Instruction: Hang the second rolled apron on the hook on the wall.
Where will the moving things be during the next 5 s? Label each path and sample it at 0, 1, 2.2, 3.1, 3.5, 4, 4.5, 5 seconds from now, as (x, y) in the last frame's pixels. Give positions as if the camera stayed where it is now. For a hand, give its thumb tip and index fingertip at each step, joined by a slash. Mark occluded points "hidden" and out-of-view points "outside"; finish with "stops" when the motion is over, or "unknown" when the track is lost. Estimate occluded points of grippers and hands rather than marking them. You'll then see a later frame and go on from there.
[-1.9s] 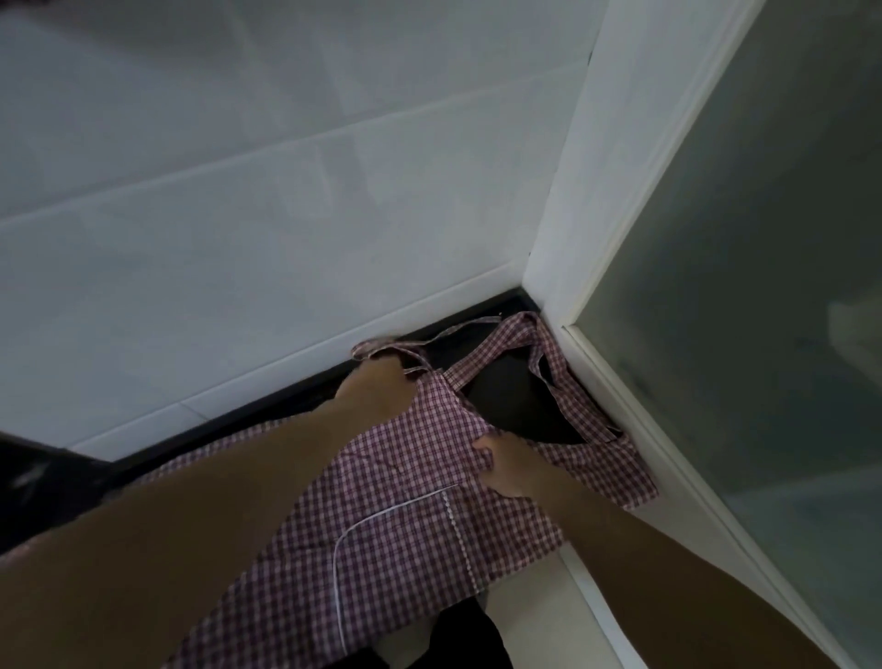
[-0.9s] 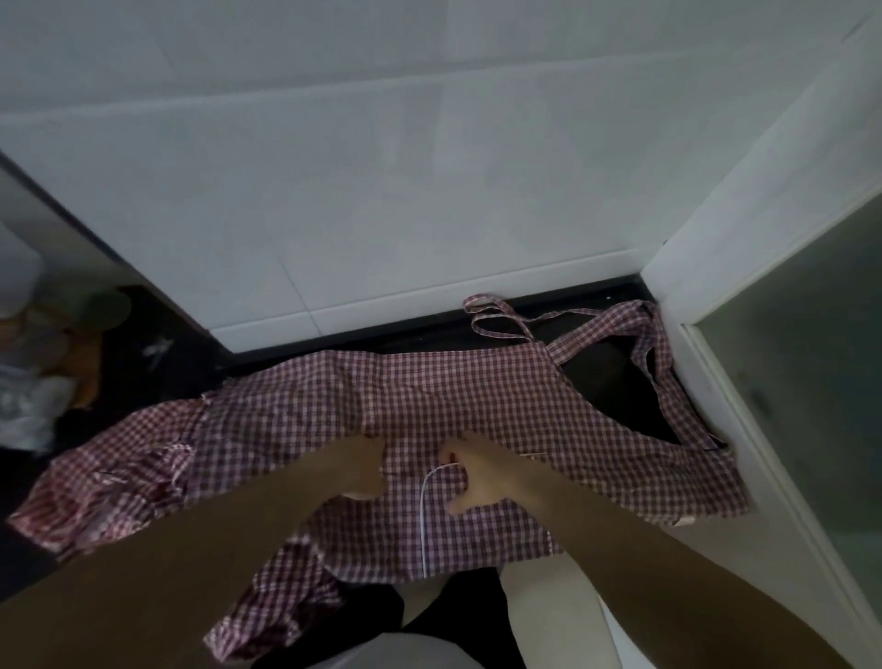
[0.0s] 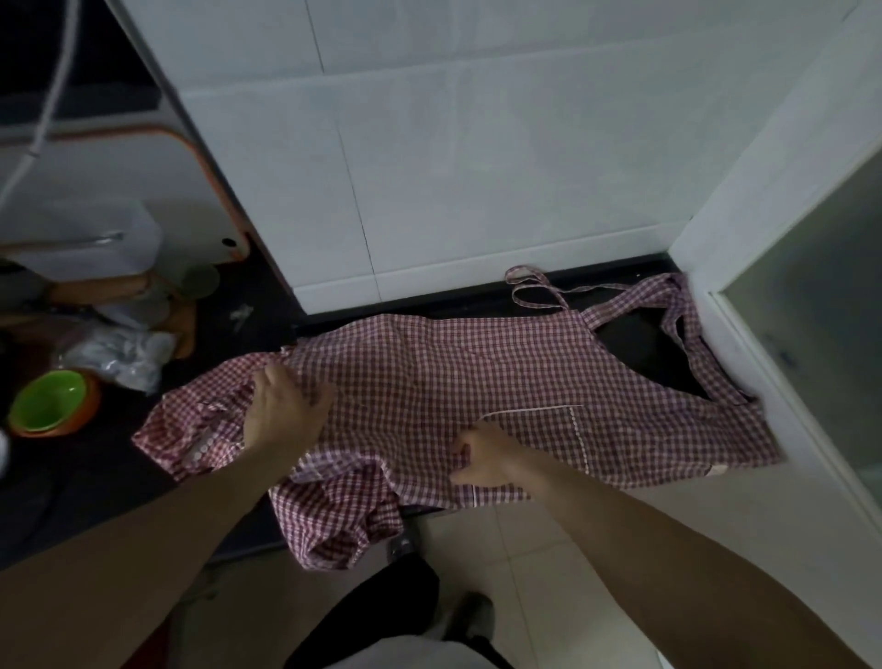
red checked apron with white-trimmed pocket: (489, 400) (482, 414) (490, 392) (482, 366) (483, 366) (481, 376) (485, 365) (502, 361)
left hand: (332, 379)/(293, 378) (358, 456)/(357, 439) (431, 420)/(415, 427) (368, 303)/(359, 314) (377, 303)/(373, 306) (382, 341)/(392, 316) (388, 317)/(386, 321) (416, 320)/(414, 315)
right hand: (448, 476)/(453, 447) (453, 533)/(454, 444) (605, 442)/(611, 447) (602, 343)/(613, 363) (580, 340)/(596, 335) (505, 357)/(505, 333) (512, 341)/(519, 336) (542, 330)/(536, 324)

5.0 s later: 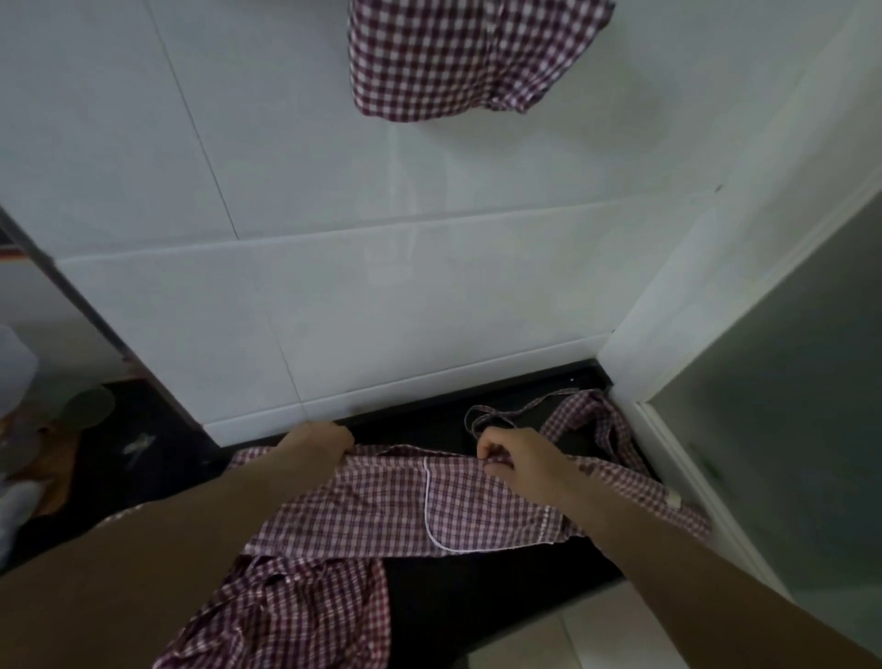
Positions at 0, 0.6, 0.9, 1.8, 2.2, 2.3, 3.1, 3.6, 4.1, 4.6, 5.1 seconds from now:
red checked apron with white-trimmed pocket: (444, 501) (506, 464) (492, 430) (453, 401) (425, 513) (417, 510) (391, 534) (376, 527) (377, 528) (386, 527) (394, 527)
left hand: (349, 454)/(347, 445) (407, 427)/(391, 420) (371, 392)/(357, 386) (252, 406)/(257, 410) unknown
right hand: (484, 466)/(478, 460) (567, 437)/(564, 437) (559, 411)/(554, 408) (552, 402)/(550, 397) (519, 529)/(496, 510) (513, 525)/(491, 508) (487, 581)/(479, 564) (629, 533)/(620, 516) (662, 565)/(644, 508) (594, 515)/(599, 482) (543, 458)/(532, 409)

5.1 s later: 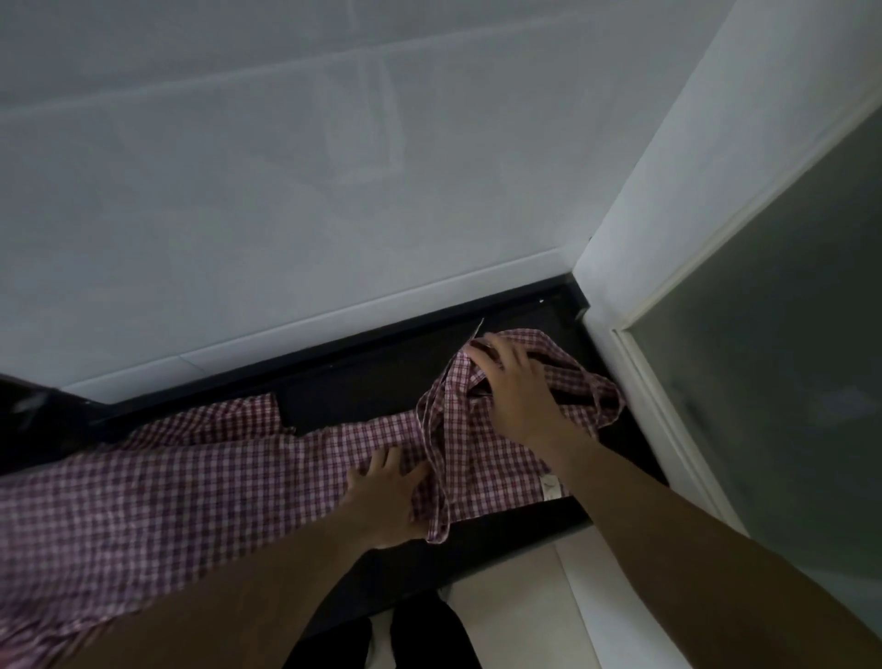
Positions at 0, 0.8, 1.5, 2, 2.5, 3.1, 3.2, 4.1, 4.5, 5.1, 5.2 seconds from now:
red checked apron with white-trimmed pocket: (296, 490) (289, 487) (292, 501) (295, 505) (288, 496) (286, 483) (283, 482) (235, 493) (239, 490) stops
left hand: (437, 531)/(428, 456) (423, 440)/(428, 449) (434, 621)/(431, 622) (432, 668)/(433, 656) (410, 512)/(420, 461) (423, 487)/(406, 433) (423, 487)/(408, 433) (379, 508)/(361, 446) (387, 503)/(377, 434) (395, 510)/(379, 435) (395, 510)/(379, 435)
right hand: (484, 402)/(472, 345) (463, 450)/(448, 402) (500, 462)/(466, 435) (439, 490)/(461, 433) (441, 454)/(433, 400) (530, 425)/(530, 411) (568, 411)/(569, 402) (613, 415)/(601, 351) (533, 413)/(544, 381) (600, 457)/(617, 444) (598, 464)/(607, 424)

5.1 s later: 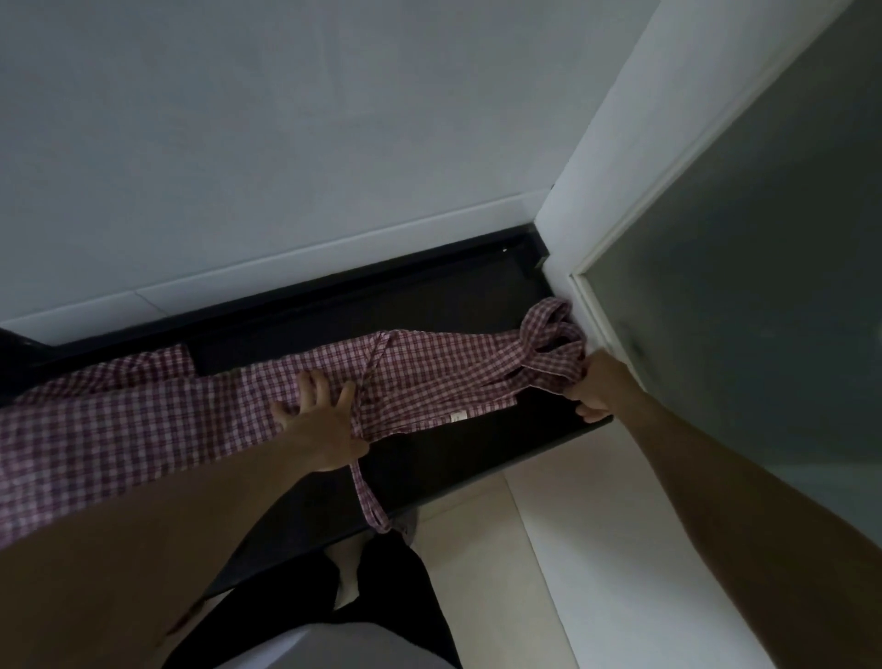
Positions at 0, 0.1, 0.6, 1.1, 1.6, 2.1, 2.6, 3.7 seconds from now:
red checked apron with white-trimmed pocket: (214, 428) (216, 427) (215, 423) (217, 424) (222, 420) (216, 423) (215, 423) (224, 442)
left hand: (368, 444)/(350, 377) (368, 444)/(350, 376) (366, 443)/(348, 377) (364, 446)/(350, 375) (358, 447)/(354, 357) (351, 445)/(348, 356) (351, 445)/(346, 358) (65, 464)/(74, 408)
right hand: (557, 391)/(572, 380) (555, 397)/(563, 363) (565, 394)/(567, 375) (561, 337)/(564, 351) (534, 370)/(517, 321) (547, 350)/(556, 342) (566, 318)/(574, 326) (229, 410)/(232, 376)

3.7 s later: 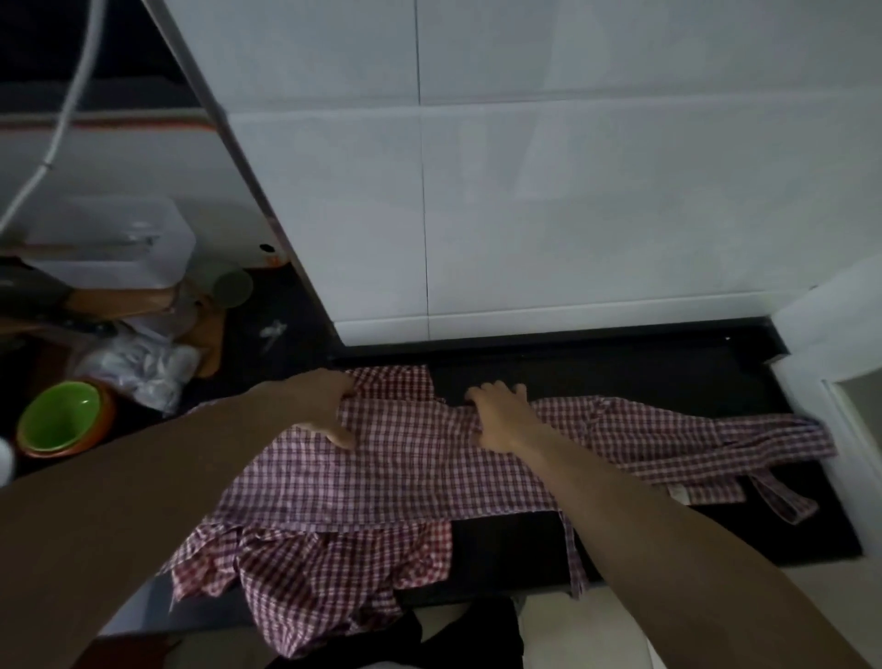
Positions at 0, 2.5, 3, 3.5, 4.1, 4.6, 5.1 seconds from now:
red checked apron with white-trimmed pocket: (462, 462) (502, 485) (489, 481) (435, 476) (432, 482) (424, 469) (447, 474)
right hand: (467, 433)/(466, 403) (567, 508)/(572, 481) (560, 502)/(573, 490) (496, 486)/(536, 478) (643, 548)/(656, 520) (766, 509)/(772, 507) (787, 505)/(778, 486)

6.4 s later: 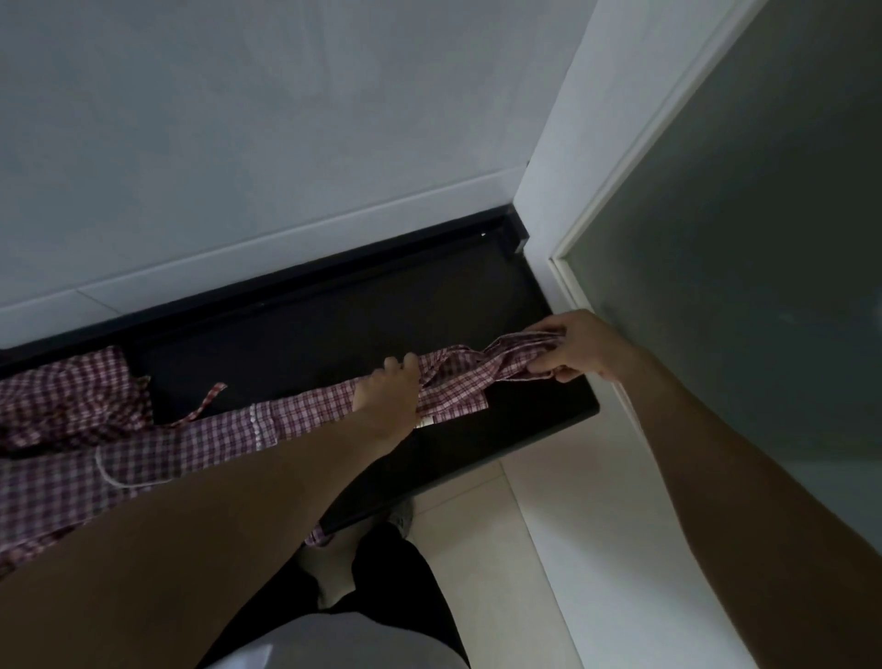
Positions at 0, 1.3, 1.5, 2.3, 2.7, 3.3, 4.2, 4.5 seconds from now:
red checked apron with white-trimmed pocket: (145, 462) (153, 440) (137, 444) (150, 455) (149, 465) (149, 464) (151, 462) (146, 457)
left hand: (418, 413)/(407, 358) (435, 367)/(433, 359) (434, 360)/(433, 387) (410, 390)/(403, 395) (441, 412)/(434, 397) (425, 408)/(415, 406) (408, 413)/(404, 405) (397, 413)/(398, 409)
right hand: (531, 374)/(525, 339) (438, 380)/(446, 357) (410, 418)/(406, 390) (433, 418)/(458, 382) (439, 412)/(451, 376) (458, 387)/(479, 389) (450, 388)/(452, 371) (382, 404)/(377, 375)

